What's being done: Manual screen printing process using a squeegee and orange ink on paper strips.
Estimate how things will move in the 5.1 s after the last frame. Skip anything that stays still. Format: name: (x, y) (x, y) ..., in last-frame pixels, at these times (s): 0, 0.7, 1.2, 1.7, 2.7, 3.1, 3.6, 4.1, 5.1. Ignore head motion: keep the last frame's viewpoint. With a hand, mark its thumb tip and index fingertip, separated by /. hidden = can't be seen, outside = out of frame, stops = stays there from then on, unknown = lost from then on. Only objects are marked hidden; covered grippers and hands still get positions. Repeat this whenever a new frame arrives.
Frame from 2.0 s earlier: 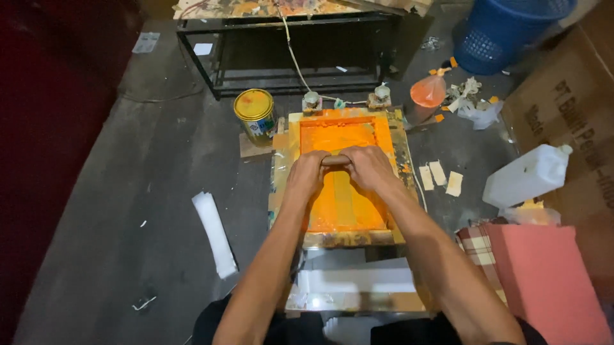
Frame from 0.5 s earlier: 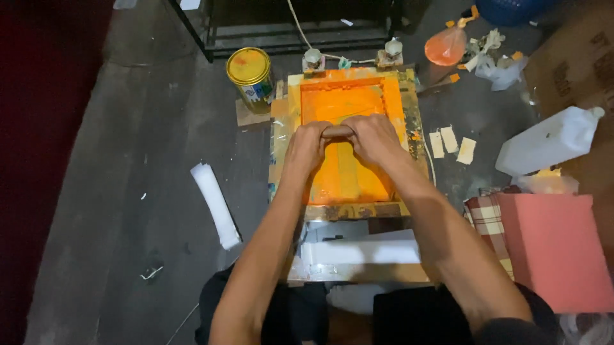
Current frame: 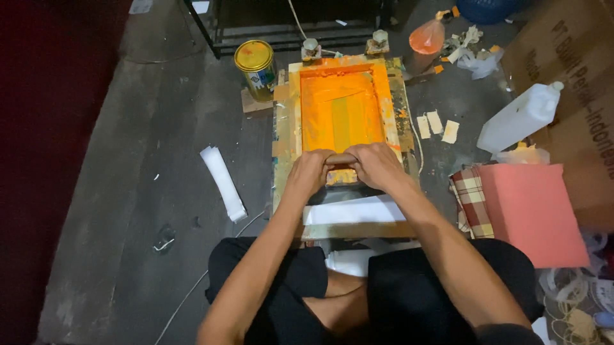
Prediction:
wooden squeegee: (341, 159) (338, 104) (341, 146) (340, 120) (343, 166) (340, 110) (338, 126) (342, 152) (339, 152)
left hand: (323, 167)/(331, 167) (321, 110)/(333, 108) (325, 152)/(333, 151) (324, 124)/(335, 125) (327, 171)/(337, 165) (324, 115)/(337, 106) (324, 130)/(335, 126) (326, 159)/(336, 156) (322, 158)/(332, 156)
right hand: (358, 163)/(358, 166) (354, 109)/(351, 112) (357, 150)/(359, 152) (358, 125)/(358, 127) (358, 170)/(359, 174) (355, 116)/(352, 117) (353, 126)/(351, 131) (360, 155)/(361, 159) (356, 157)/(357, 159)

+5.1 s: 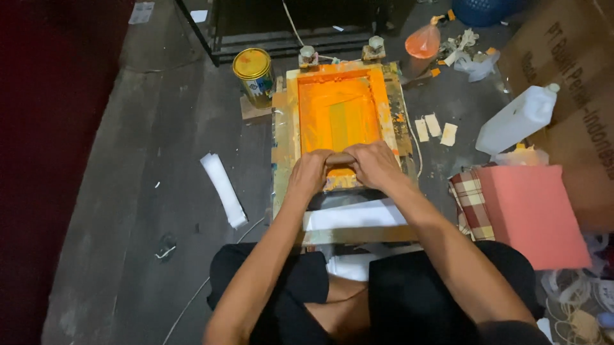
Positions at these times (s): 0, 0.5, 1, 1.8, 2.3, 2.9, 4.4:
wooden squeegee: (340, 159) (340, 128) (335, 129) (382, 132) (389, 141) (362, 91) (362, 91)
orange-inked printing screen frame: (339, 123) (339, 123) (339, 123) (339, 123) (346, 125) (349, 102) (352, 84)
left hand: (323, 165)/(332, 163) (324, 132)/(333, 132) (320, 132)/(329, 125) (322, 162)/(303, 142) (330, 188)/(308, 148) (323, 142)/(298, 104) (319, 104)/(288, 71)
right hand: (356, 163)/(358, 165) (357, 131)/(356, 132) (349, 128)/(347, 131) (377, 144)/(391, 136) (390, 144)/(406, 135) (439, 118)/(432, 110) (348, 186)/(346, 185)

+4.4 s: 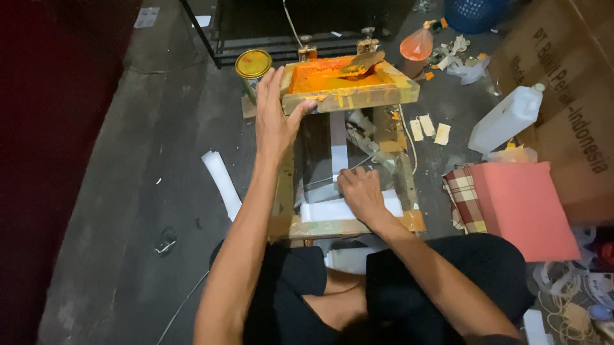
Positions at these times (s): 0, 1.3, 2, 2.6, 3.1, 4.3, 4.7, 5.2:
orange-inked printing screen frame: (345, 81) (329, 122) stops
white paper strip: (339, 146) (275, 161) (211, 184) (217, 182) (206, 184) (220, 187) stops
white paper strip: (341, 209) (341, 209) (341, 209) (341, 209) (341, 209) (341, 209) (327, 217) (348, 173)
left hand: (313, 99)/(283, 66) (264, 150)/(266, 147) (225, 193)/(226, 188) (217, 204)/(226, 206) (236, 222)/(223, 201) (317, 215)/(314, 208) (310, 207)/(310, 211) (308, 195)/(315, 190)
right hand: (341, 182)/(339, 181) (314, 130)/(309, 131) (218, 191)/(219, 194) (247, 197)/(250, 197) (234, 206)/(234, 201) (342, 218)/(340, 200) (344, 212)/(348, 211) (371, 174)/(377, 163)

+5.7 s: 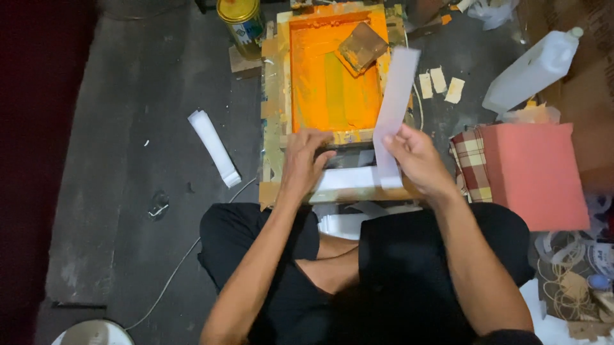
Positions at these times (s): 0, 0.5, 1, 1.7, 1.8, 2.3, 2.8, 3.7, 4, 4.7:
orange-inked printing screen frame: (338, 75) (342, 73) (351, 42) (353, 34) (353, 31) (355, 29) (356, 27) (356, 26) (355, 30) (351, 69)
white paper strip: (394, 115) (371, 189) (351, 136) (344, 114) (344, 113) (344, 109) (345, 101) (345, 97) (345, 103) hidden
left hand: (335, 153)/(334, 136) (328, 137)/(319, 115) (332, 78)/(320, 70) (330, 64)/(316, 49) (330, 63)/(316, 47) (330, 56)/(317, 43) (330, 50)/(313, 31) (329, 48)/(313, 27) (328, 61)/(319, 42) (335, 142)/(333, 132)
right hand: (382, 136)/(375, 128) (378, 187)/(384, 198) (359, 141)/(359, 146) (343, 163)/(349, 137) (346, 169)/(352, 145) (347, 171)/(349, 151) (344, 162)/(348, 139) (346, 158)/(349, 135) (349, 166)/(350, 147) (366, 141)/(375, 160)

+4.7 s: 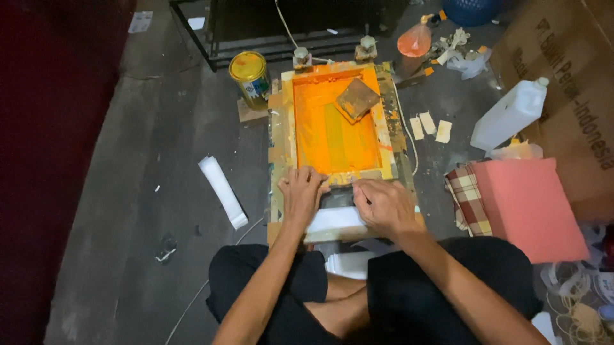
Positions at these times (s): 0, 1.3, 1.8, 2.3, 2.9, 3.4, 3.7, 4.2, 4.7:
wooden squeegee: (357, 100) (313, 100) (315, 155) (311, 99) (317, 166) (312, 103) (311, 108) (317, 170) (307, 103)
orange-inked printing screen frame: (337, 125) (326, 132) stops
left hand: (327, 187)/(325, 179) (309, 134)/(322, 123) (314, 177)/(326, 169) (305, 127)/(317, 117) (315, 178)/(328, 167) (304, 126)/(317, 115) (305, 133)/(318, 121) (315, 184)/(328, 175) (304, 129)/(314, 118)
right hand: (353, 185)/(363, 202) (338, 130)/(339, 132) (347, 172)/(346, 175) (335, 121)/(335, 125) (349, 175)/(349, 179) (337, 124)/(333, 126) (337, 129)/(335, 132) (350, 179)/(347, 183) (334, 124)/(332, 127)

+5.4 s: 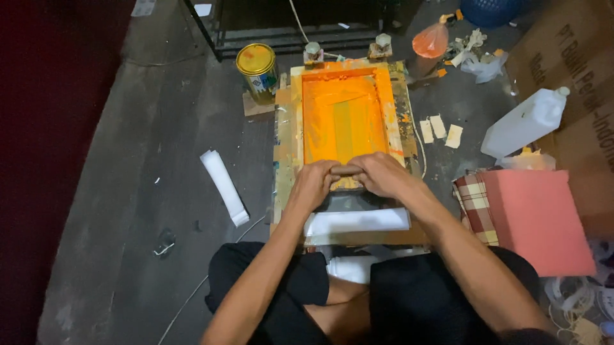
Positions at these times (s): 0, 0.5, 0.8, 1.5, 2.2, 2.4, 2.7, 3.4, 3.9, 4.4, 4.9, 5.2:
wooden squeegee: (345, 171) (340, 112) (338, 118) (344, 165) (336, 135) (341, 161) (343, 165) (333, 125) (340, 171) (335, 113) (338, 156) (341, 170)
left hand: (327, 176)/(342, 165) (321, 118)/(333, 106) (321, 123)/(334, 113) (325, 172)/(339, 163) (318, 141)/(333, 131) (324, 167)/(337, 161) (323, 173)/(336, 169) (317, 130)/(331, 122) (323, 176)/(334, 174) (318, 118)/(331, 109) (321, 161)/(335, 153) (321, 178)/(333, 175)
right hand: (359, 174)/(361, 178) (353, 115)/(352, 118) (353, 121)/(351, 123) (359, 170)/(357, 171) (353, 138)/(353, 141) (359, 167)/(360, 169) (361, 172)/(361, 175) (351, 129)/(346, 132) (359, 176)/(356, 179) (351, 116)/(344, 119) (356, 159)/(353, 164) (362, 174)/(360, 178)

